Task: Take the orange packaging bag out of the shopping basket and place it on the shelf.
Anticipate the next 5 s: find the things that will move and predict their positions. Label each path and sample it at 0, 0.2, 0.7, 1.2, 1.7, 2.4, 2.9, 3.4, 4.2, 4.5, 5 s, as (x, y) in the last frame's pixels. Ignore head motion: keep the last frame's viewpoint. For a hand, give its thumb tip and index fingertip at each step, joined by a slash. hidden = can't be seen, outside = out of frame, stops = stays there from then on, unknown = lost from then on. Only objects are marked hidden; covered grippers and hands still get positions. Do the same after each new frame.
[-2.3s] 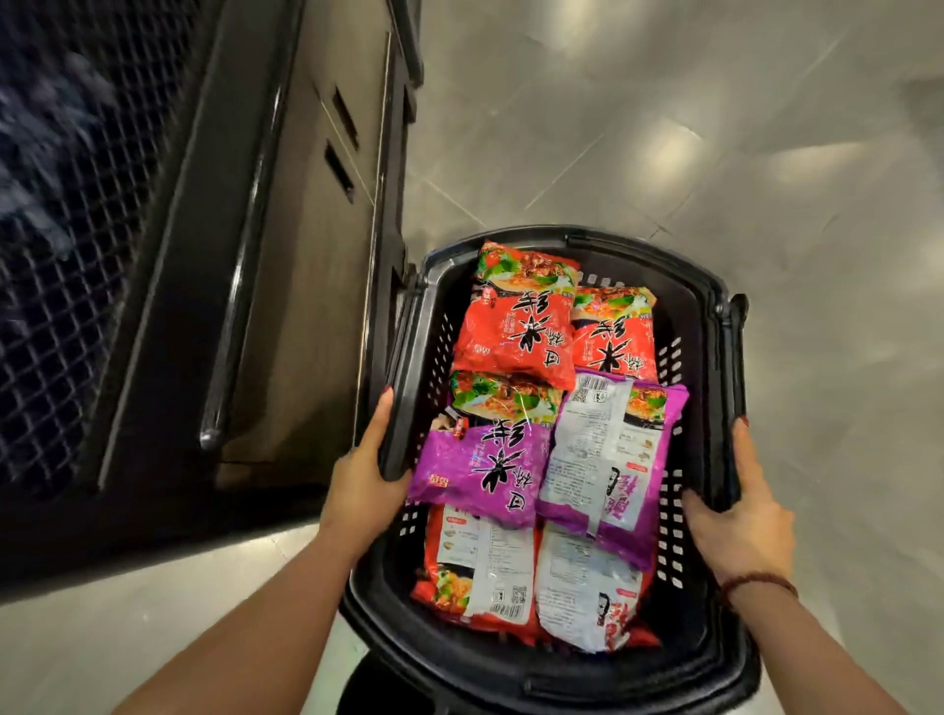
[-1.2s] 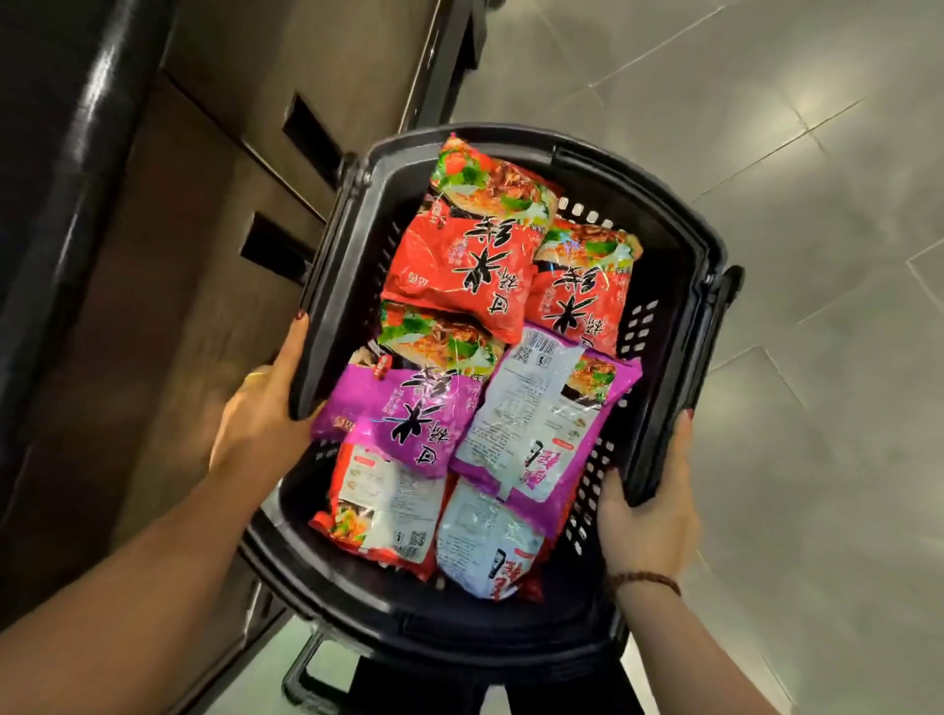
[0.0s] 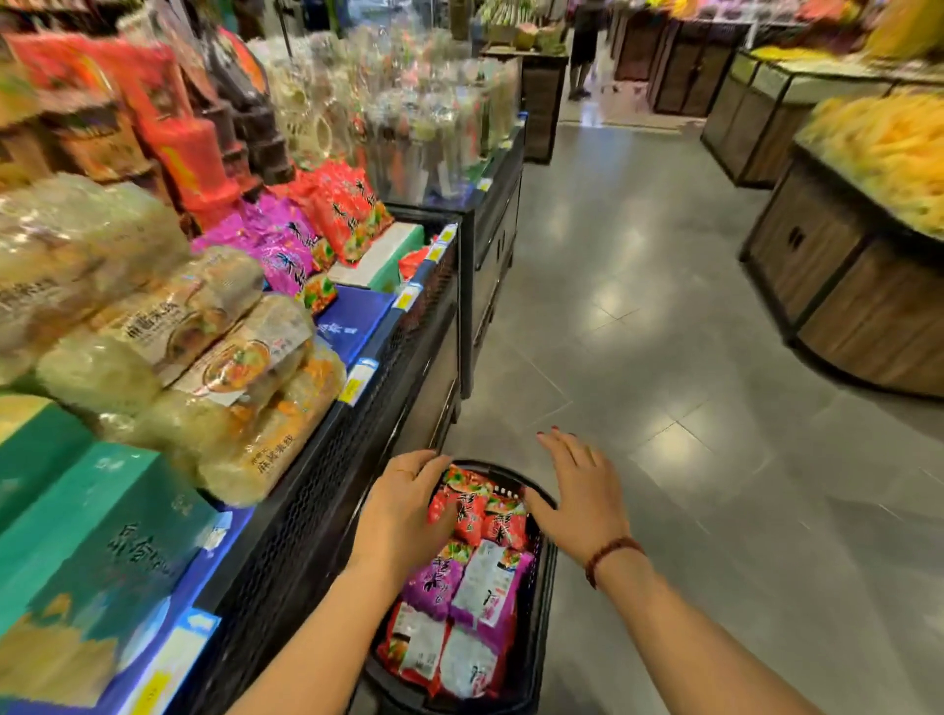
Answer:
orange-red noodle packet: (466, 504) (466, 504) (466, 504) (466, 504) (466, 504) (466, 504) (466, 504) (458, 505) (451, 448) (433, 371) (411, 249)
orange-red noodle packet: (504, 523) (504, 523) (504, 523) (504, 523) (504, 523) (504, 523) (504, 523) (498, 527) (516, 490) (502, 432) (418, 294)
left hand: (451, 513)/(443, 470) (503, 501)/(488, 456) (608, 445)/(583, 407) (536, 367)/(519, 340) (495, 328)/(469, 311) (486, 411)/(459, 429) (509, 459)/(504, 491) (494, 505)/(501, 552) (519, 469)/(513, 500) (514, 414)/(504, 430) (440, 294)/(414, 271)
right hand: (523, 480)/(540, 427) (566, 464)/(576, 411) (675, 403)/(667, 365) (590, 327)/(579, 300) (530, 273)/(506, 267) (459, 359)/(426, 361) (452, 453)/(428, 475) (466, 488)/(439, 515) (467, 437)/(433, 446) (456, 361)/(414, 349) (435, 246)/(400, 208)

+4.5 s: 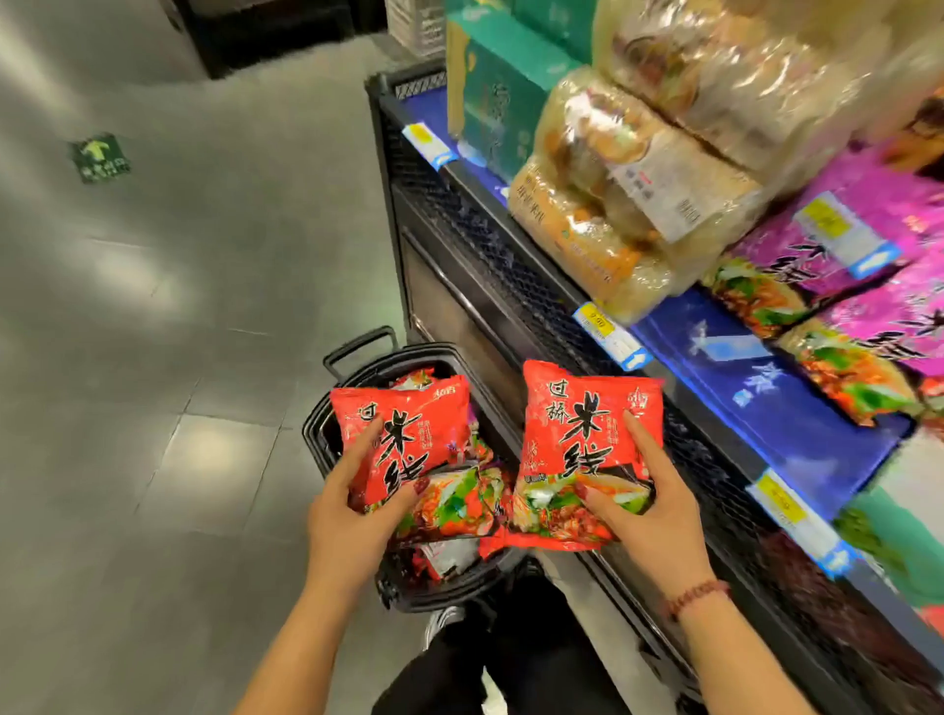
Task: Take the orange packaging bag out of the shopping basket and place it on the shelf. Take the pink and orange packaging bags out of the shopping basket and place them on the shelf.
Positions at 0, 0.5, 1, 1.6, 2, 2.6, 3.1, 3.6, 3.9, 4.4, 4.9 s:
orange-red noodle packet: (586, 457) (927, 533) outside outside outside outside outside outside outside outside hidden
orange-red noodle packet: (416, 458) (678, 394) outside outside outside outside outside outside outside outside hidden
left hand: (422, 490)/(389, 422) (670, 444)/(695, 342) outside outside outside outside outside outside outside (734, 490)/(715, 441) (429, 557)/(404, 518)
right hand: (583, 499)/(619, 421) (906, 580)/outside outside outside outside outside outside outside outside (856, 527)/(847, 471) (545, 529)/(531, 478)

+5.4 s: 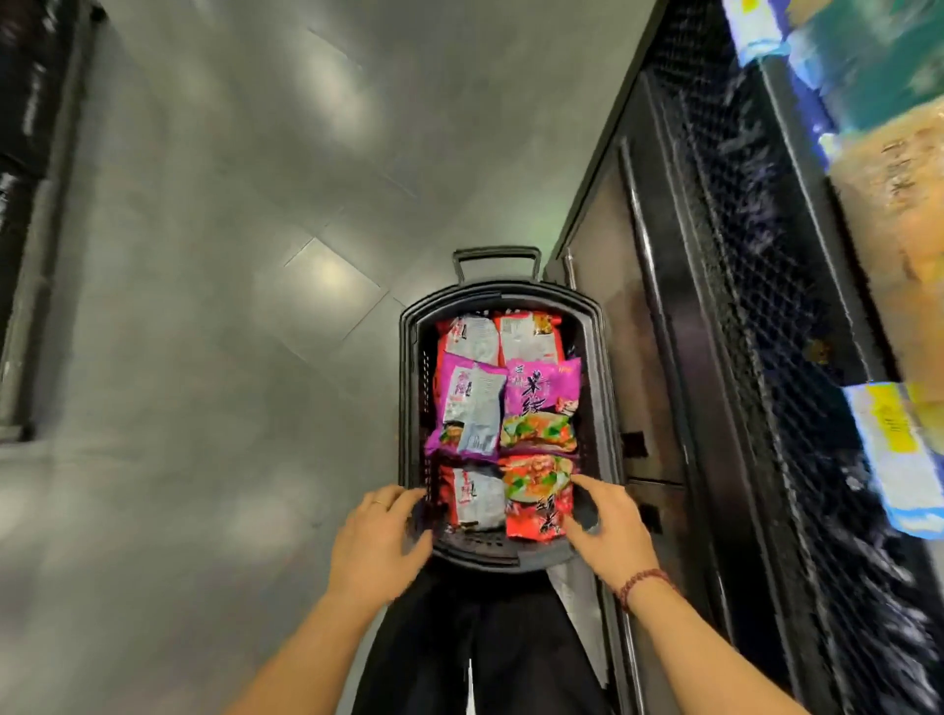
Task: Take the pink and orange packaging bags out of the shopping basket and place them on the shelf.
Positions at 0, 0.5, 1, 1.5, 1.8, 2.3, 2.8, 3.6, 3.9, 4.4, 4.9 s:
orange-red noodle packet: (537, 497) (532, 493) (526, 504) (482, 445) (478, 465) (494, 418) (446, 440) (425, 439) (470, 445) outside outside
pink noodle packet: (541, 404) (541, 404) (541, 404) (541, 404) (541, 404) (541, 404) (541, 401) (594, 428) (776, 532) outside outside
left hand: (432, 535)/(424, 501) (440, 519)/(427, 472) (443, 505)/(427, 464) (473, 447)/(462, 427) (469, 457)/(465, 434) (473, 435)/(468, 418) (456, 443)/(445, 432) (438, 461)/(419, 426) (450, 464)/(449, 433) outside/(937, 599) outside
right hand: (566, 521)/(568, 483) (538, 504)/(546, 454) (525, 504)/(535, 461) (485, 458)/(519, 420) (519, 442)/(540, 408) (522, 424)/(524, 417) (539, 416)/(572, 399) (604, 449)/(620, 447) (779, 588)/(819, 603) outside outside

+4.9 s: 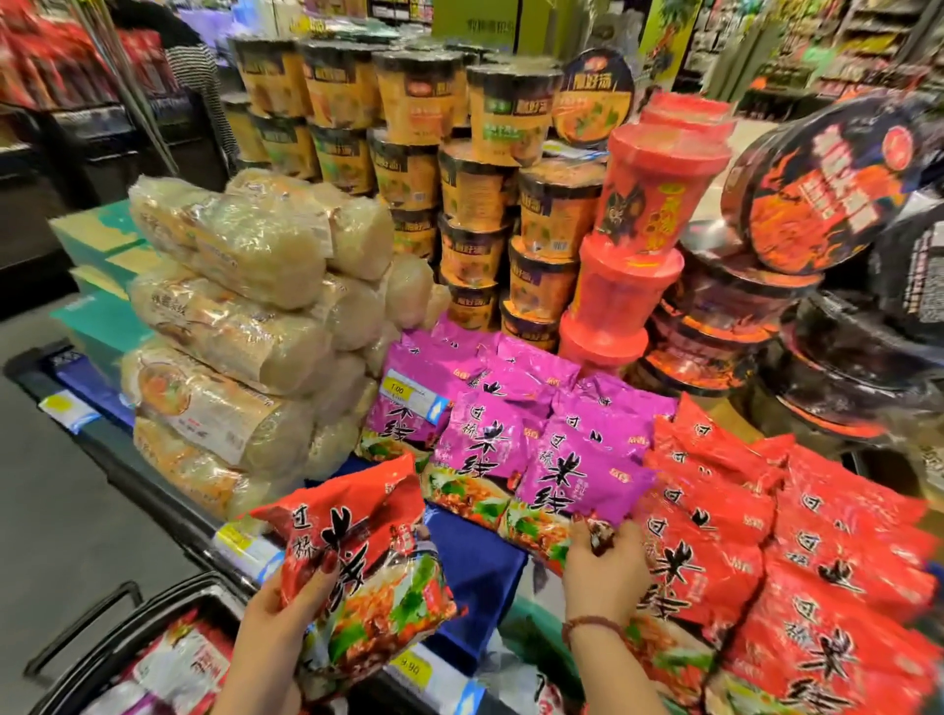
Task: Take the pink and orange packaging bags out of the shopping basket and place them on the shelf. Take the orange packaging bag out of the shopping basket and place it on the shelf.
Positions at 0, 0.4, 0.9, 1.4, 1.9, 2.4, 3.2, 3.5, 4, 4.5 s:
orange-red noodle packet: (361, 568) (361, 520) (404, 515) (619, 613) (661, 692) (640, 666) (655, 626) stops
pink noodle packet: (575, 494) (546, 481) (555, 483) (544, 499) stops
left hand: (345, 545)/(349, 547) (345, 510)/(346, 493) (387, 516)/(395, 496) (592, 569)/(594, 551) (660, 584)/(644, 588) (606, 706)/(622, 587) (611, 680)/(652, 575) (600, 689)/(645, 567) (604, 665)/(628, 572) (266, 688)/(255, 629)
right hand: (579, 523)/(594, 533) (544, 506)/(603, 459) (500, 515)/(514, 446) (629, 640)/(697, 617) outside/(713, 689) (654, 698)/(703, 664) (625, 692)/(706, 600) (624, 679)/(711, 597) (656, 648)/(696, 596) (356, 665)/(365, 595)

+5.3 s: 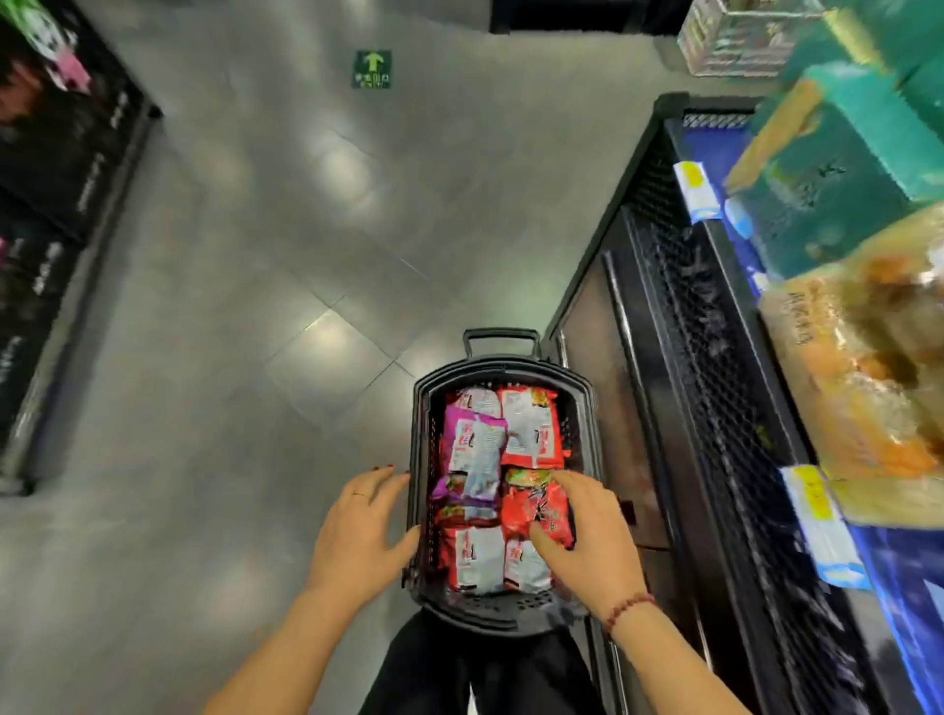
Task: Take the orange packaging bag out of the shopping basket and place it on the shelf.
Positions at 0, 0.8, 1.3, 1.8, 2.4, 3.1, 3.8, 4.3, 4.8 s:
pink noodle packet: (470, 454) (472, 445) (500, 461) (474, 466) (457, 468) (485, 473) outside hidden hidden
orange-red noodle packet: (529, 426) (529, 426) (529, 426) (529, 426) (523, 436) (573, 480) outside hidden hidden
left hand: (421, 529)/(405, 486) (428, 512)/(417, 474) (454, 483)/(440, 454) (475, 472)/(467, 463) (461, 477)/(450, 466) (486, 484)/(479, 466) outside unknown
right hand: (530, 525)/(545, 473) (442, 454)/(489, 427) (496, 462)/(494, 460) (510, 457)/(520, 445) (514, 426)/(531, 428) (561, 511)/(593, 476) outside unknown

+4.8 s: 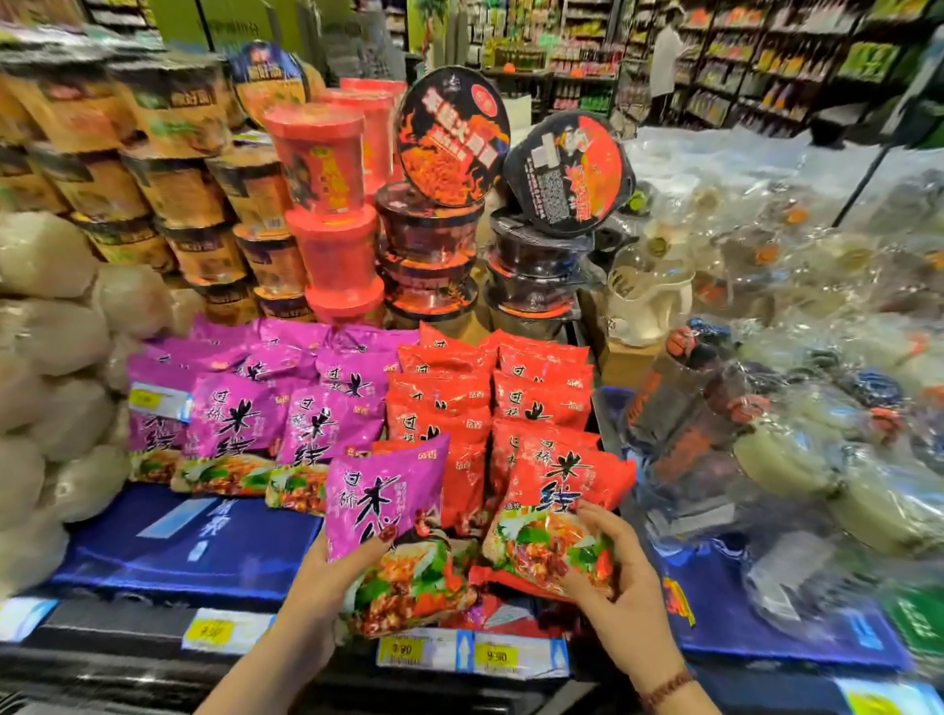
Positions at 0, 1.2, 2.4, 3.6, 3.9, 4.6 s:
pink noodle packet: (395, 534) (354, 546) (163, 456) (167, 459) (154, 462) (154, 462)
orange-red noodle packet: (558, 523) (532, 542) hidden hidden hidden hidden
left hand: (402, 544)/(381, 506) (352, 549)/(335, 509) (140, 518)/(114, 436) (141, 539)/(129, 463) (43, 668)/(33, 629) outside
right hand: (559, 564)/(571, 515) (509, 559)/(528, 492) (146, 509)/(141, 418) (178, 524)/(178, 455) (130, 626)/(123, 571) outside

